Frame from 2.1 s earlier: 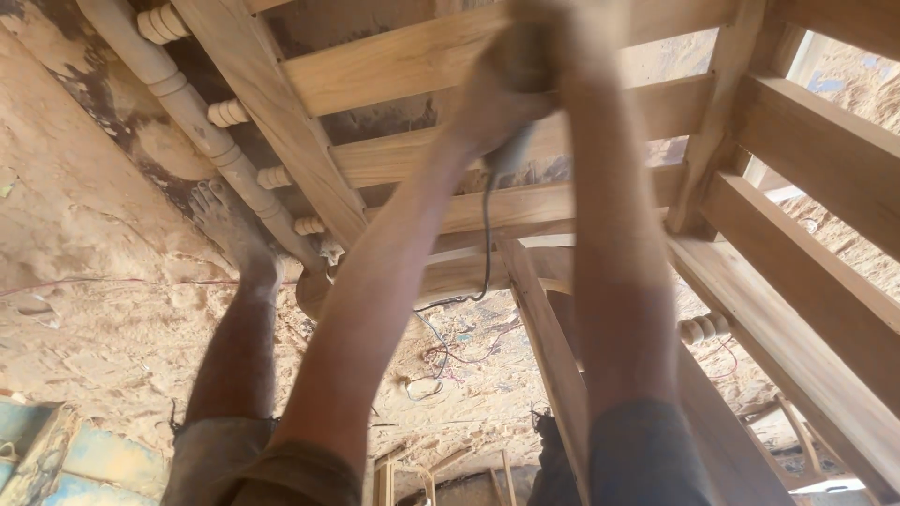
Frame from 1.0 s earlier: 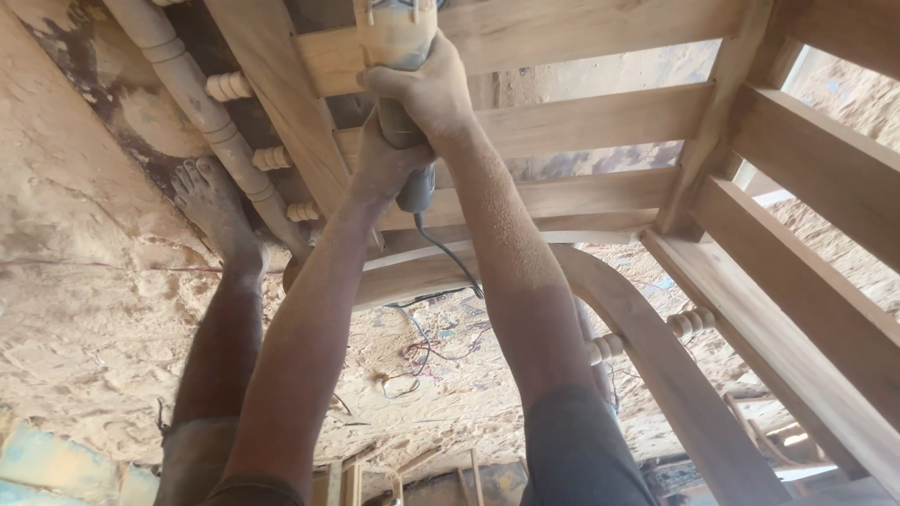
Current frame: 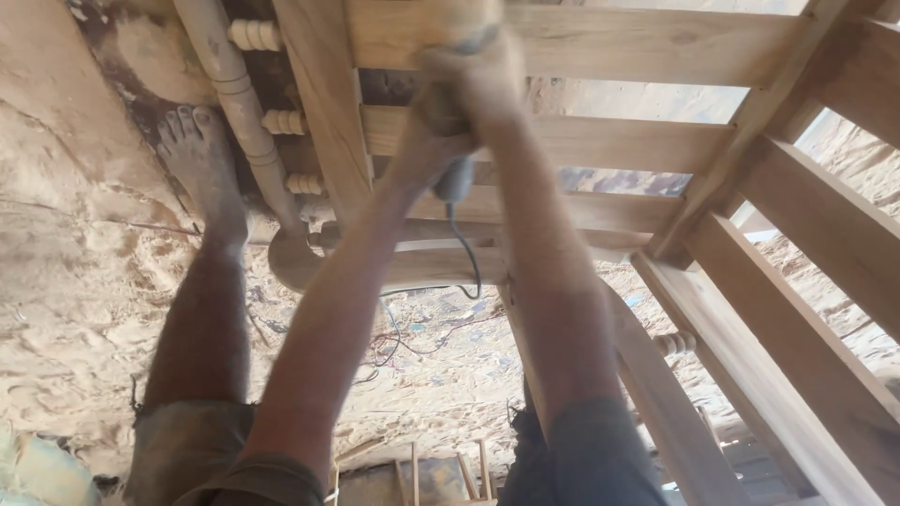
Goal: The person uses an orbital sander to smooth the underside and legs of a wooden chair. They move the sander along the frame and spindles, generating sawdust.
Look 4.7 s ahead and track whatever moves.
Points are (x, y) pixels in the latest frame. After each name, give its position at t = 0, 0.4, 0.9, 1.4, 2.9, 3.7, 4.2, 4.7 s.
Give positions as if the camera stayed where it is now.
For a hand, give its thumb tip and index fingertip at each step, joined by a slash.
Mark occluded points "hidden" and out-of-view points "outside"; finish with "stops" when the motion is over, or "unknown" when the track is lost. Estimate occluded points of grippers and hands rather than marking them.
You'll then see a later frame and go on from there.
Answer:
corded sander with blue disc: (453, 73) (609, 44) (449, 61) (425, 10) (612, 49) (455, 53) (681, 54) (467, 60)
left hand: (500, 132)/(482, 82) (610, 120)/(594, 41) (486, 131)/(466, 70) (472, 79)/(455, 25) (598, 141)/(574, 78) (498, 116)/(474, 60) (665, 153)/(639, 83) (507, 121)/(486, 63)
right hand: (435, 57)/(446, 41) (602, 12)/outside (417, 49)/(422, 27) outside (580, 38)/(580, 18) (421, 39)/(428, 24) (665, 42)/(669, 24) (443, 42)/(456, 31)

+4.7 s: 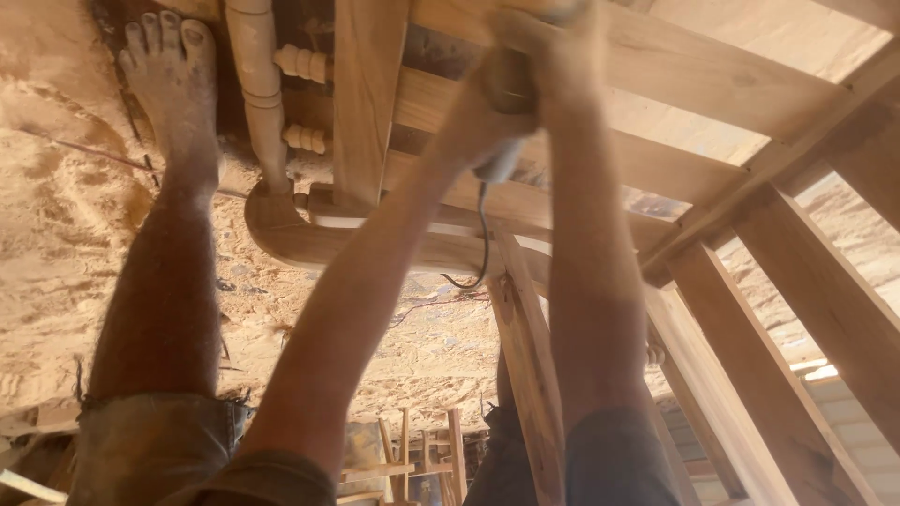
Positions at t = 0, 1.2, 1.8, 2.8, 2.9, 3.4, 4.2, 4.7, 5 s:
corded sander with blue disc: (523, 49) (496, 37) (781, 106) (655, 78) (706, 91) (627, 121) (488, 84) (513, 146) (536, 140)
left hand: (549, 125)/(538, 56) (542, 95)/(522, 37) (739, 183)/(718, 110) (650, 149)/(640, 89) (686, 161)/(675, 97) (596, 207)/(586, 132) (508, 168)/(497, 109) (527, 221)/(513, 162) (535, 215)/(520, 141)
right hand: (505, 23)/(520, 15) outside (782, 83)/(775, 88) (649, 50)/(661, 46) (712, 64)/(717, 58) (613, 131)/(622, 97) (459, 80)/(463, 61) (489, 155)/(494, 134) (504, 145)/(514, 121)

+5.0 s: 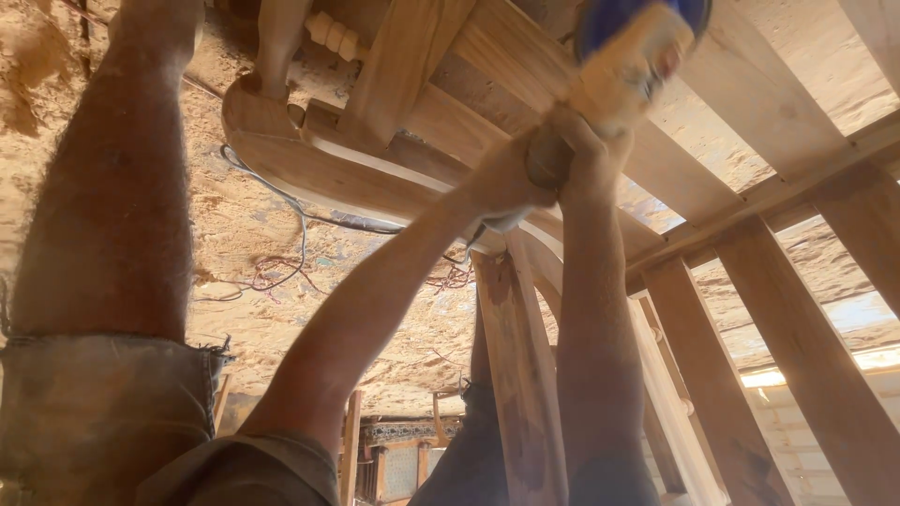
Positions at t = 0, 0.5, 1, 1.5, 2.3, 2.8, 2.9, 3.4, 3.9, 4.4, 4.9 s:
corded sander with blue disc: (584, 119) (604, 133) (560, 90) (602, 117) (660, 192) (553, 129) (580, 149) (640, 161) (577, 134) (709, 184) (697, 190)
left hand: (554, 198)/(555, 118) (566, 210)/(568, 149) (547, 171)/(543, 109) (566, 188)/(570, 128) (612, 245)/(611, 191) (549, 199)/(547, 147) (567, 218)/(563, 165) (599, 215)/(606, 163) (553, 201)/(556, 145) (647, 230)/(659, 178) (640, 235)/(649, 185)
right hand: (560, 113)/(574, 91) (586, 127)/(596, 108) (545, 83)/(556, 62) (592, 106)/(600, 91) (654, 188)/(662, 169) (537, 130)/(560, 101) (563, 145)/(589, 114) (625, 157)/(634, 143) (566, 130)/(572, 107) (732, 177)/(726, 162) (717, 180)/(708, 165)

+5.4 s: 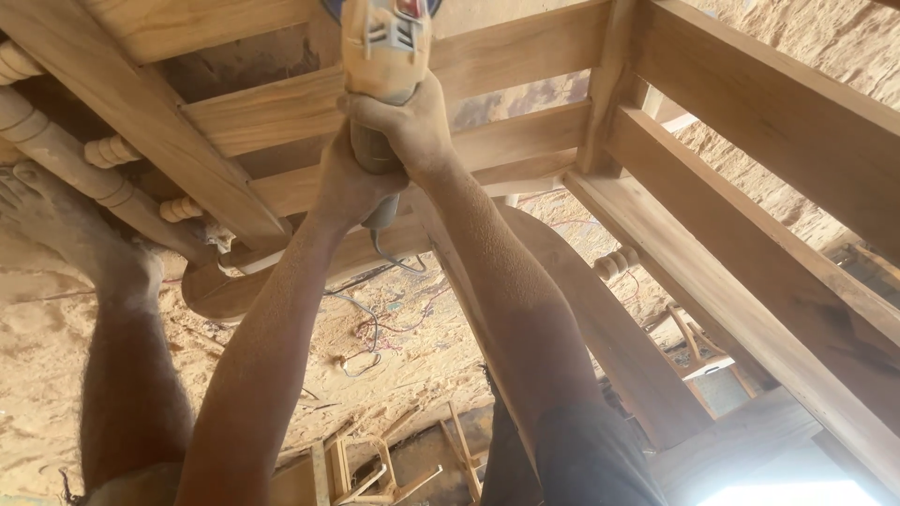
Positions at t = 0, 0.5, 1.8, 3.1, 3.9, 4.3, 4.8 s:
corded sander with blue disc: (380, 98) (472, 50) (412, 100) (528, 49) (280, 134) (406, 96) (483, 65)
left hand: (417, 173)/(394, 117) (486, 125)/(468, 50) (434, 169)/(412, 101) (535, 132)/(503, 58) (351, 173)/(326, 135) (449, 156)/(416, 92) (503, 157)/(479, 48)
right hand: (359, 102)/(366, 72) (463, 27)/(464, 11) (389, 85)/(404, 51) (510, 40)/(512, 29) (244, 142)/(256, 89) (373, 89)/(383, 62) (452, 25)/(442, 18)

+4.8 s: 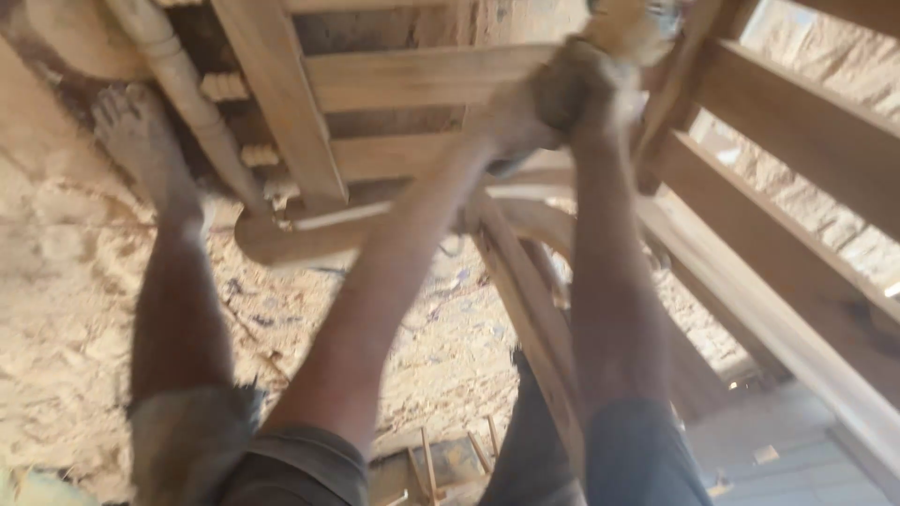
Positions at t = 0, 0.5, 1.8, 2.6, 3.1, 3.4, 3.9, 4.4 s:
corded sander with blue disc: (591, 63) (312, 280) outside outside outside outside hidden hidden
black power cord: (457, 242) hidden outside outside hidden hidden hidden outside
left hand: (587, 146)/(579, 54) (328, 371)/(305, 290) outside unknown
right hand: (581, 22)/(570, 17) (246, 337)/(260, 265) outside outside outside outside unknown

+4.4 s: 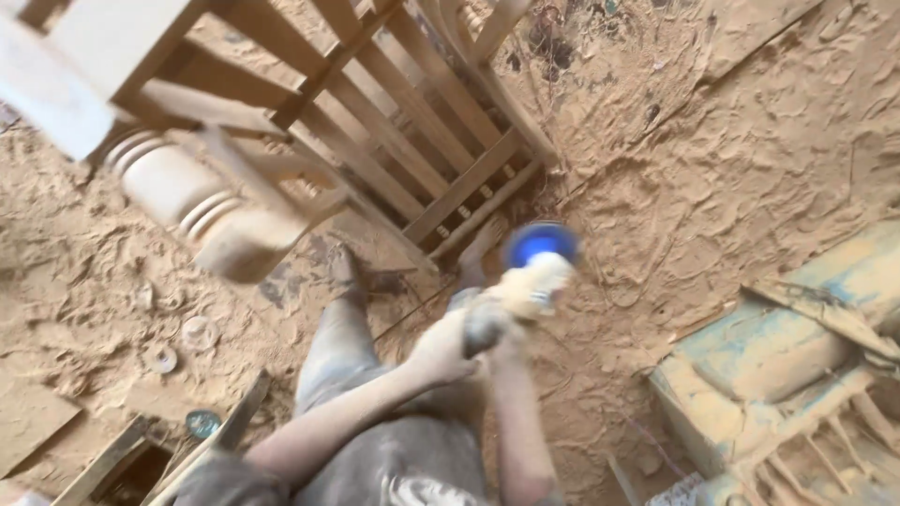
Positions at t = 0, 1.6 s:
corded sander with blue disc: (509, 302) (394, 99)
left hand: (479, 358)/(477, 317) (403, 116)/(390, 100)
right hand: (495, 313)/(495, 296) (393, 80)/(399, 79)

